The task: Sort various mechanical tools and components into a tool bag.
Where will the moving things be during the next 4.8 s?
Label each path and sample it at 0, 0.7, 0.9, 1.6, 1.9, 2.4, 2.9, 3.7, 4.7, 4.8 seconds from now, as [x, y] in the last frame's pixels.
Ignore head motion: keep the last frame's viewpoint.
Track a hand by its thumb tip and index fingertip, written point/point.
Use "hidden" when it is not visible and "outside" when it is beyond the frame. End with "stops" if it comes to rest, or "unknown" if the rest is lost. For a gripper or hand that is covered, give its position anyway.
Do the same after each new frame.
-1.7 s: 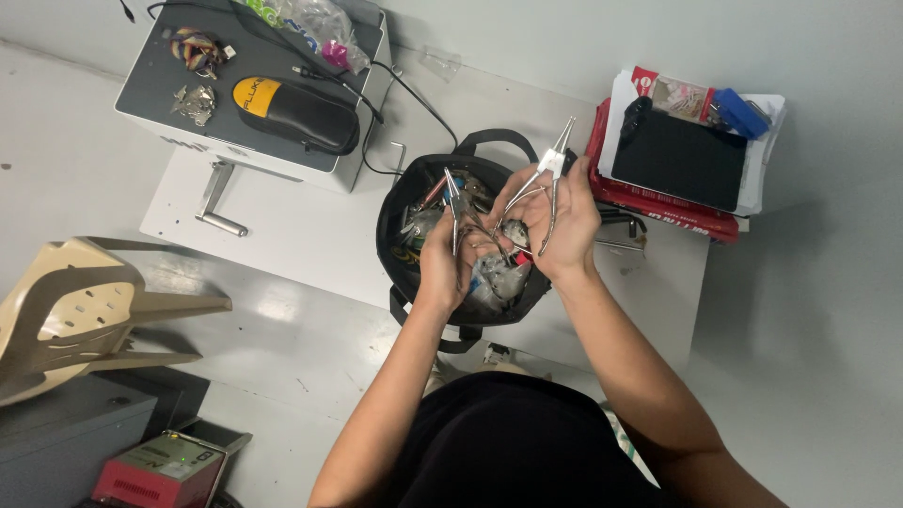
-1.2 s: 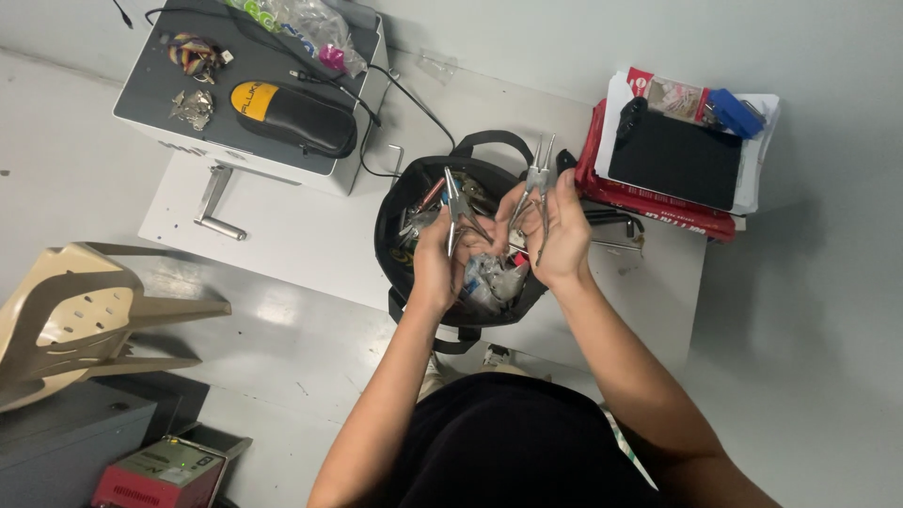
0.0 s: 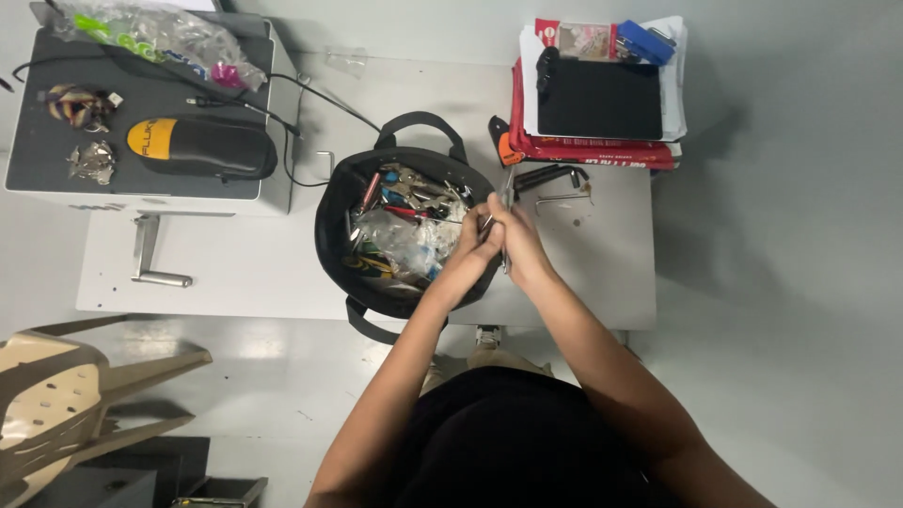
silver snap-ring pliers: [506, 212] [321, 256] [306, 265] [401, 73] [437, 78] [481, 82] [496, 83] stops
silver snap-ring pliers: [487, 226] [323, 267] [307, 273] [401, 86] [436, 89] [479, 88] [493, 85] stops
open-end wrench: hidden hidden hidden hidden hidden hidden hidden [340, 66] [352, 120] [355, 124]
left hand: [499, 227]/[489, 205] [303, 258]/[305, 241] [287, 275]/[304, 254] [373, 80]/[391, 73] [409, 71]/[417, 78] [430, 120]/[429, 125] [366, 138]/[354, 122] [370, 161]/[346, 137] [359, 167]/[344, 151] [359, 170]/[339, 153]
right hand: [494, 200]/[484, 209] [322, 248]/[309, 254] [296, 256]/[296, 269] [392, 61]/[401, 73] [430, 76]/[440, 83] [478, 83]/[489, 72] [408, 77]/[405, 70] [359, 91]/[350, 75] [375, 134]/[368, 121] [378, 138]/[375, 130]

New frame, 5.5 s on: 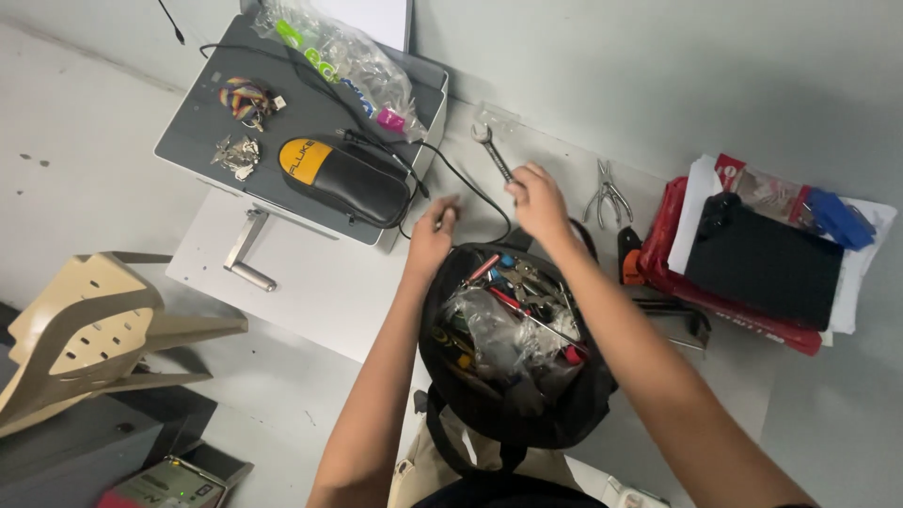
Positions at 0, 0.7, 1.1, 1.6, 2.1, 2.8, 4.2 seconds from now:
open-end wrench: [501, 164] [391, 292] [406, 302] [412, 315] [399, 365] stops
clear zip bag with blue stripe: [492, 336] [492, 336] [499, 326] [511, 333] [543, 354] [531, 319] [524, 349]
left hand: [451, 213]/[456, 198] [391, 282]/[407, 288] [408, 312]/[402, 304] [410, 316]/[406, 295] [503, 339]/[488, 300] [485, 313]/[489, 301] [489, 360]/[490, 351]
right hand: [506, 194]/[509, 188] [503, 303]/[496, 298] [491, 327]/[509, 305] [517, 318]/[513, 305] [558, 328]/[547, 317] [592, 381]/[585, 368] [534, 374]/[526, 349]

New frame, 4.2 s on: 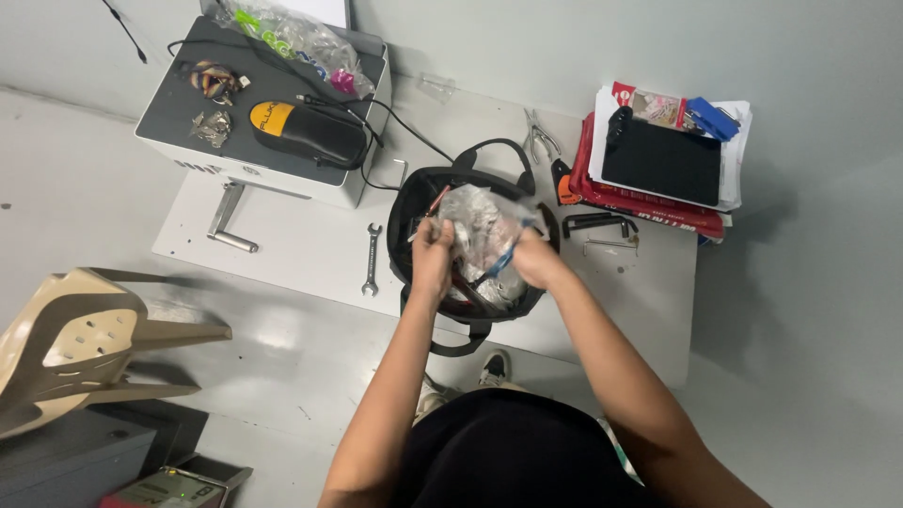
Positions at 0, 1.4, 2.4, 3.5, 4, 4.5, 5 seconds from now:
clear zip bag with blue stripe: [484, 229] [489, 218] [453, 211] [248, 210] [236, 196] [205, 186] [206, 166]
left hand: [449, 220]/[451, 218] [450, 227]/[476, 221] [447, 223]/[465, 239] [257, 244]/[247, 250] [235, 227]/[215, 218] [216, 219]/[203, 211] [301, 226]/[299, 219]
right hand: [491, 236]/[483, 222] [490, 227]/[476, 218] [493, 236]/[485, 218] [256, 215]/[254, 210] [255, 198]/[253, 192] [257, 193]/[258, 189] [327, 191]/[326, 188]

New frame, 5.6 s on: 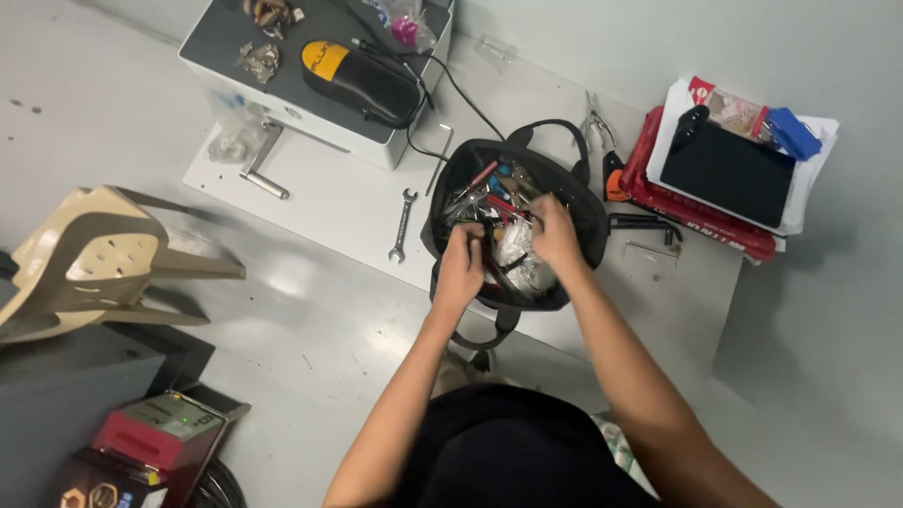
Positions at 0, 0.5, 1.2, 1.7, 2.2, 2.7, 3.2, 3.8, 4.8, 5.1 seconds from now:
locking pliers: [521, 186] [521, 186] [521, 186] [523, 192] [550, 205] [569, 189] [543, 182] [565, 171] [543, 178] [591, 152]
left hand: [476, 239]/[478, 228] [485, 285]/[476, 240] [479, 276]/[486, 251] [474, 279]/[473, 259] [481, 286]/[485, 269] [499, 257]/[479, 230] [510, 229]/[517, 226] [476, 201]/[487, 209] [522, 161]/[541, 158] [551, 166]/[555, 147]
right hand: [534, 219]/[535, 202] [545, 234]/[539, 228] [526, 274]/[517, 255] [511, 209]/[528, 181] [533, 220]/[556, 191] [554, 179]/[590, 157] [520, 166]/[545, 148] [576, 197]/[520, 190] [551, 217]/[534, 218] [589, 191]/[611, 165]

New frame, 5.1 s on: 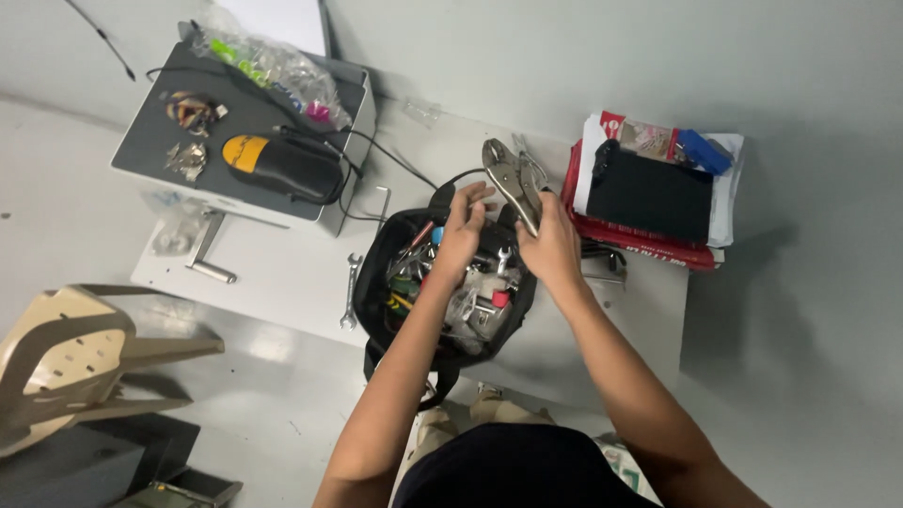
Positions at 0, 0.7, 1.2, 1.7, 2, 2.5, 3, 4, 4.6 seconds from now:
locking pliers: [514, 186] [520, 156] [522, 151] [509, 144] stops
left hand: [481, 202]/[484, 184] [480, 208]/[490, 197] [429, 241]/[437, 225] [459, 269]/[458, 251] [457, 285]/[460, 278] [450, 298]/[457, 291] [442, 302]/[455, 294] [435, 307]/[454, 295] [423, 249]/[409, 221]
right hand: [520, 222]/[537, 195] [521, 184]/[536, 158] [525, 168]/[539, 155] [515, 203]/[508, 190] [492, 241]/[481, 224] [467, 249]/[476, 228] [439, 241]/[427, 226] [443, 267]/[458, 267] [432, 213]/[442, 203]

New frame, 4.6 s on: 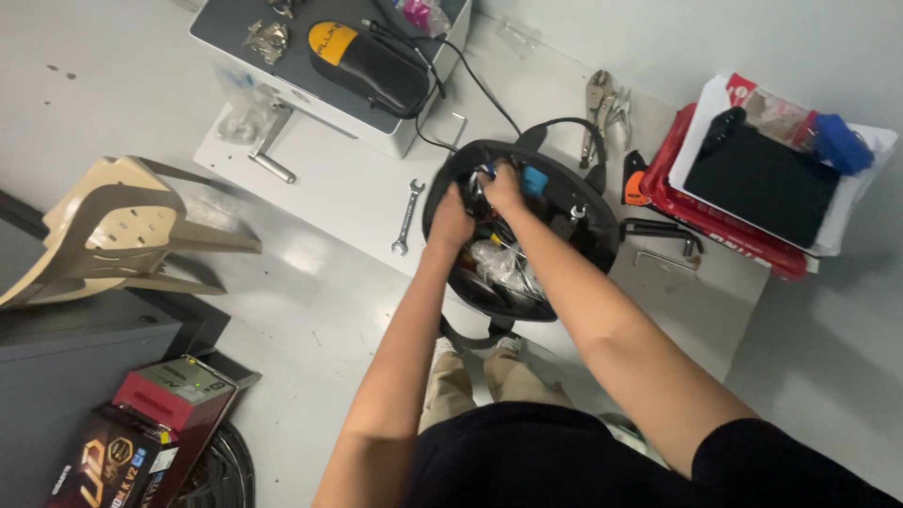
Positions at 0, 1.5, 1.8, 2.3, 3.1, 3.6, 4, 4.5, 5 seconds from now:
white thread tape on blue spool: [487, 171] [469, 204] [488, 201] [504, 198] [515, 196] [534, 204] [532, 201] [535, 210] [507, 228]
light blue tape cover ring: [533, 181] [524, 194] [527, 196] [524, 194] [530, 198] [545, 210] [540, 206] [543, 214] [515, 233]
left hand: [464, 212]/[453, 180] [453, 196]/[467, 188] [485, 202]/[488, 186] [515, 215]/[494, 185] [511, 212]/[513, 176] [520, 200]/[530, 190] [518, 203]/[518, 196] [525, 212]/[523, 199] [502, 221]/[494, 212]
right hand: [478, 176]/[490, 166] [531, 199]/[535, 172] [527, 202]/[533, 185] [519, 206]/[523, 182] [529, 207]/[533, 183] [526, 221]/[536, 188] [529, 220]/[524, 181] [532, 226]/[529, 191] [560, 257]/[558, 237]

